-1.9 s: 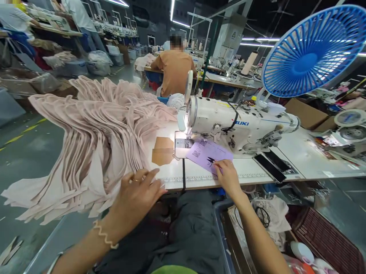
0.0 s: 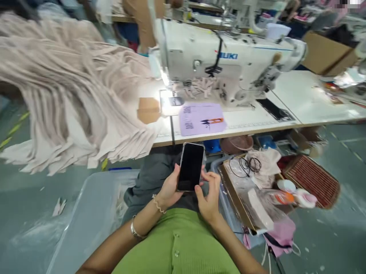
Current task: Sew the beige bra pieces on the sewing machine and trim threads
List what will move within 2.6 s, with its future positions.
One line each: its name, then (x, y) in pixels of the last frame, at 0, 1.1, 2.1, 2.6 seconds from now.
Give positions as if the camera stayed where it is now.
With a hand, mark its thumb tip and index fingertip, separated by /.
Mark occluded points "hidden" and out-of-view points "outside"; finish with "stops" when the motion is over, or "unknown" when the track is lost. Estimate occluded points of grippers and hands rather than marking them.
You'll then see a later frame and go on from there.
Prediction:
black smartphone: (190, 167) (206, 157) (192, 153) (191, 156)
left hand: (178, 162)/(195, 160) (188, 157)/(202, 159) (185, 156)/(199, 155) (185, 158)/(198, 158)
right hand: (197, 183)/(199, 172) (202, 180)/(208, 169) (198, 176)/(202, 166) (199, 164)/(197, 146)

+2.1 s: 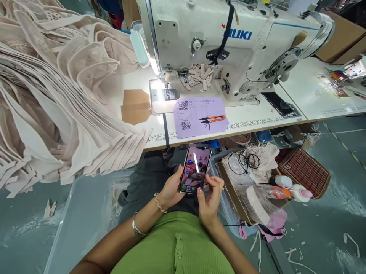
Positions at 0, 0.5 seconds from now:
right hand: (200, 187)/(204, 176) (204, 182)/(200, 156)

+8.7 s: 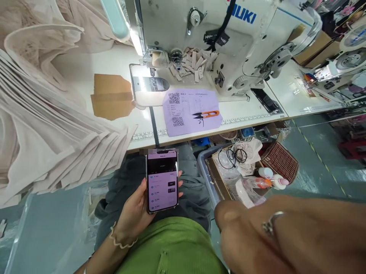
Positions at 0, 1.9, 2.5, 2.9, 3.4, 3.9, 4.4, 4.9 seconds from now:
black smartphone: (162, 180) (166, 176) (168, 175) stops
left hand: (147, 176)/(168, 169) (150, 169)/(175, 165) (154, 170)/(175, 165) (153, 170)/(174, 167) (154, 171)/(174, 165) (154, 171)/(173, 166) (155, 171)/(175, 163) (156, 170)/(176, 163)

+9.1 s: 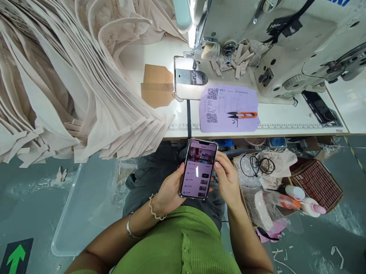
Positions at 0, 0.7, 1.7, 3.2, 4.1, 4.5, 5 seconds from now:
right hand: (215, 161)/(205, 158) (216, 160)/(205, 157) (216, 161)/(206, 157) (216, 158)/(215, 169) (219, 157)/(218, 172) (224, 157)/(217, 150) (203, 181)/(196, 147)

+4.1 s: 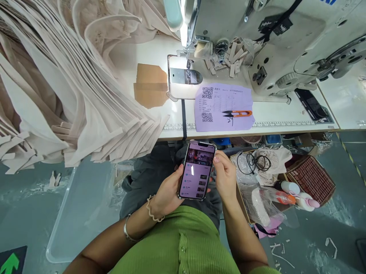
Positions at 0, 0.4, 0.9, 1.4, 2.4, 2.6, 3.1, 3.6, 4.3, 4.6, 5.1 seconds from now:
right hand: (215, 157)/(214, 171) (220, 156)/(213, 150) (198, 181)/(191, 147) (214, 165)/(212, 142) (221, 159)/(213, 143) (220, 160)/(213, 144) (218, 160)/(213, 144) (213, 159)/(213, 144) (201, 160)/(214, 142) (211, 159)/(214, 143) (215, 159)/(213, 144)

